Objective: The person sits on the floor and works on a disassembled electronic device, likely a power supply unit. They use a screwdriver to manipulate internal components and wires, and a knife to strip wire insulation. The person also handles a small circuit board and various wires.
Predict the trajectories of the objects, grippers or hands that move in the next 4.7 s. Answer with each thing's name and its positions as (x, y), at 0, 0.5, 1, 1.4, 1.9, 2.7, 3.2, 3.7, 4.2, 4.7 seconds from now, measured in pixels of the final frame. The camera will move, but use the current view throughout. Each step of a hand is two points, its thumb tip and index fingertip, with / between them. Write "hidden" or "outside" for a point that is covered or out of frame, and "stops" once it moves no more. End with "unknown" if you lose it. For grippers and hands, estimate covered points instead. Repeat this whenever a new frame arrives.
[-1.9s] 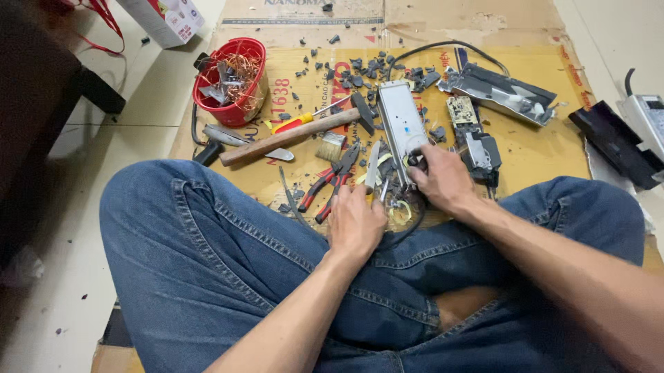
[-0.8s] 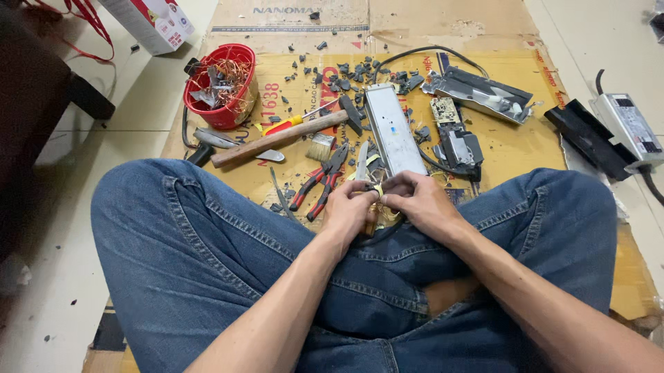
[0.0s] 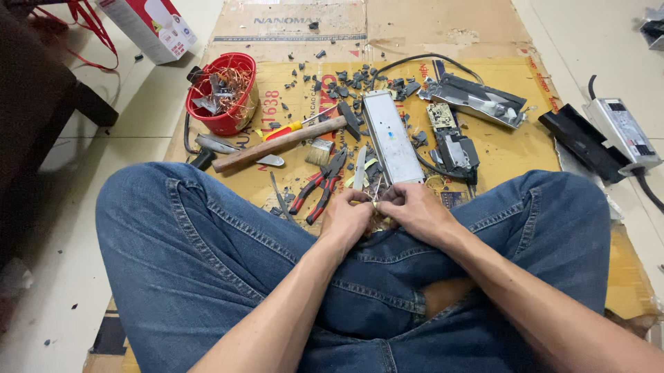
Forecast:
small transformer coil with yellow tape and wires: (376, 204) (379, 202) (375, 200) (409, 159) (415, 161) (414, 164) (436, 157) (427, 161) (432, 171) (422, 172)
screwdriver with amber handle: (371, 220) (371, 220) (371, 220) (371, 220) (371, 220) (371, 220) (376, 198) (365, 189) stops
left hand: (372, 208)/(372, 201) (377, 209)/(374, 201) (377, 204)/(372, 202) (369, 198)/(370, 193) (379, 204)/(366, 202) (358, 203)/(354, 193) (377, 220)/(378, 216) (336, 191)/(323, 176) (335, 197)/(320, 186) (334, 192)/(321, 178)
right hand: (378, 205)/(381, 204) (386, 203)/(391, 210) (381, 201)/(381, 196) (398, 167)/(404, 154) (408, 172)/(411, 155) (409, 173)/(412, 155) (415, 161)/(423, 155) (429, 157)/(424, 160) (428, 150)/(423, 162) (426, 170)/(415, 162)

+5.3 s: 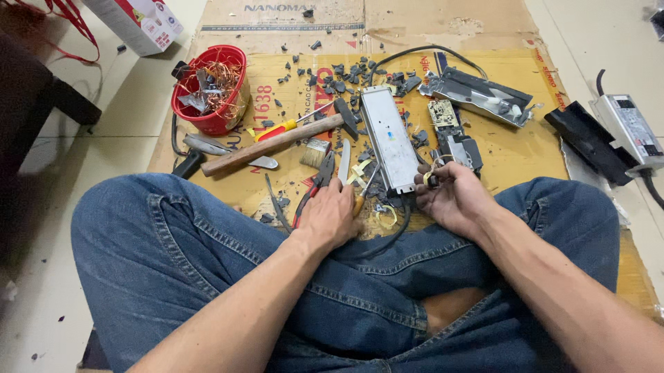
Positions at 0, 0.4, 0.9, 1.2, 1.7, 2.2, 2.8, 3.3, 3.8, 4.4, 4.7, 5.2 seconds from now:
small transformer coil with yellow tape and wires: (432, 179) (434, 179) (429, 176) (420, 176) (406, 170) (408, 168) (402, 169) (408, 169) (435, 166) (426, 173) (430, 182) (432, 186)
knife with yellow handle: (342, 176) (342, 176) (342, 176) (342, 176) (342, 176) (342, 176) (342, 176) (342, 176) (342, 176) (342, 176) (359, 184) (385, 195)
screwdriver with amber handle: (361, 197) (361, 197) (358, 193) (357, 191) (362, 187) (379, 181) (388, 177) (388, 187) (357, 213) (358, 227) stops
left hand: (360, 222)/(347, 204) (354, 205)/(350, 206) (356, 212)/(346, 204) (347, 195)/(341, 201) (365, 192)/(353, 203) (373, 182)/(371, 195) (380, 179)/(385, 192) (382, 199)/(380, 199) (354, 220)/(349, 219) (348, 190)/(335, 186) (355, 196)/(336, 189) (395, 183)/(391, 200)
right hand: (434, 171)/(423, 170) (441, 167)/(427, 169) (434, 167)/(416, 165) (417, 170)/(411, 169) (407, 176)/(409, 159) (404, 174)/(407, 162) (402, 171)/(398, 161) (406, 176)/(405, 159) (430, 169)/(436, 163) (419, 173)/(423, 166) (427, 181)/(425, 170) (442, 169)/(427, 172)

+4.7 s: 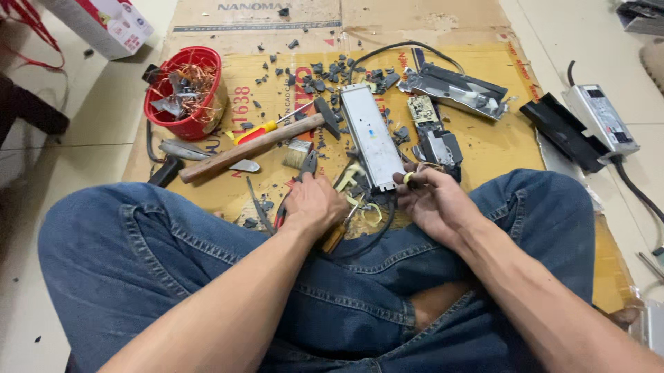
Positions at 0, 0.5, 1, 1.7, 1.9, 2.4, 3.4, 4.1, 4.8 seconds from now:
small transformer coil with yellow tape and wires: (412, 179) (414, 183) (418, 184) (415, 192) (412, 187) (415, 188) stops
knife with yellow handle: (338, 186) (360, 197) (393, 217) (380, 289) (392, 296) (379, 298) (386, 318) (382, 288) (379, 263)
left hand: (339, 196)/(320, 190) (376, 182)/(374, 198) (403, 202)/(403, 216) (416, 198)/(420, 217) (416, 197)/(423, 221) (415, 198)/(422, 226) (409, 201)/(408, 213) (421, 194)/(412, 214) (364, 172)/(361, 187)
right hand: (409, 178)/(406, 167) (423, 165)/(409, 169) (422, 171)/(417, 168) (405, 167)/(403, 175) (405, 177)/(404, 183) (431, 162)/(410, 189) (418, 179)/(405, 195) (428, 174)/(415, 184) (404, 199)/(403, 205)

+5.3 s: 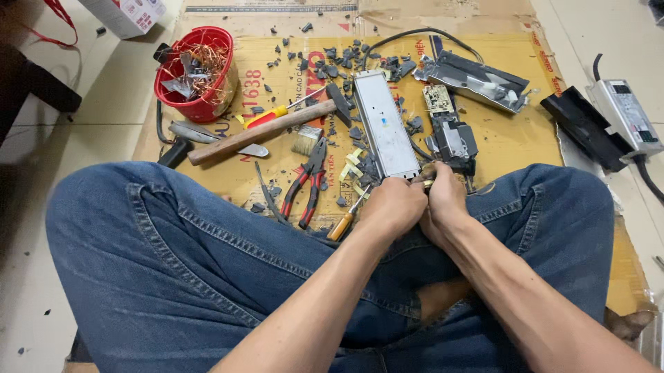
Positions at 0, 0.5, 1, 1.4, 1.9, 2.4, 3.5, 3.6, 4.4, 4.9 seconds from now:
small transformer coil with yellow tape and wires: (427, 183) (423, 182) (426, 192) (416, 179) (417, 176) (417, 177) (408, 176) (408, 176) (408, 175) (402, 174)
knife with yellow handle: (366, 242) (349, 233) (332, 223) (320, 222) (302, 219) (315, 227) (404, 177) (404, 177) (404, 177) (373, 156)
left hand: (417, 183)/(412, 193) (419, 182)/(407, 198) (345, 138)/(341, 156) (395, 152)/(401, 157) (403, 176)/(411, 165) (404, 183)/(411, 168) (401, 187)/(407, 170) (401, 187)/(407, 169) (395, 183)/(401, 168) (373, 164)/(381, 155)
right hand: (434, 159)/(422, 172) (430, 168)/(418, 179) (440, 168)/(423, 186) (424, 168)/(410, 171) (421, 173)/(408, 172) (419, 174)/(405, 168) (417, 176)/(400, 171) (415, 177)/(401, 171) (411, 177)/(401, 166) (408, 178)/(406, 167)

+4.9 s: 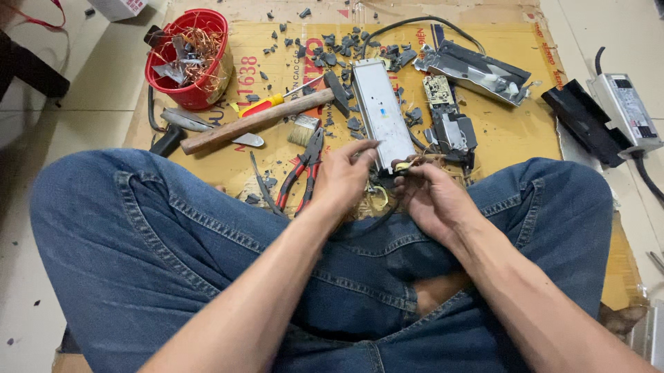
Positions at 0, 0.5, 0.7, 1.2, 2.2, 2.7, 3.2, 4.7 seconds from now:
knife with yellow handle: (372, 148) (371, 167) (378, 152) (369, 143) (365, 155) (374, 159) (364, 157) (339, 162)
left hand: (373, 156)/(381, 147) (389, 163)/(384, 157) (402, 159)/(392, 154) (378, 157)/(383, 153) (392, 165)/(390, 170) (391, 179)/(388, 167) (385, 177)/(389, 169) (349, 166)/(340, 162)
right hand: (408, 171)/(406, 160) (404, 168)/(404, 153) (396, 169)/(399, 159) (412, 157)/(417, 156) (404, 153)/(393, 152) (399, 158)/(398, 152) (402, 158)/(397, 152) (399, 170)/(399, 151)

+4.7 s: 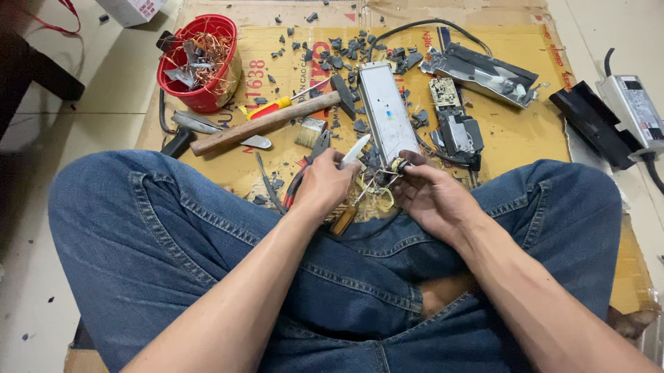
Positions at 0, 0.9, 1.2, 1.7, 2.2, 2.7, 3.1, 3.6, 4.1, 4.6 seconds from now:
knife with yellow handle: (344, 163) (378, 163) (385, 162) (324, 144) (392, 164) (399, 172) (397, 170) (397, 168) (398, 167) (401, 156)
left hand: (355, 166)/(346, 163) (395, 165)/(395, 162) (394, 166)/(398, 166) (348, 168)/(335, 165) (385, 166)/(393, 165) (390, 172)/(392, 159) (387, 166)/(395, 155) (389, 169)/(395, 157) (387, 171)/(396, 161) (392, 159)/(397, 152)
right hand: (404, 171)/(404, 151) (408, 163)/(396, 160) (402, 164)/(390, 170) (396, 172)/(394, 168) (389, 177)/(391, 161) (391, 170)/(392, 164) (403, 162)/(394, 159) (390, 173)/(396, 163) (392, 176)/(397, 166) (395, 168)/(401, 157)

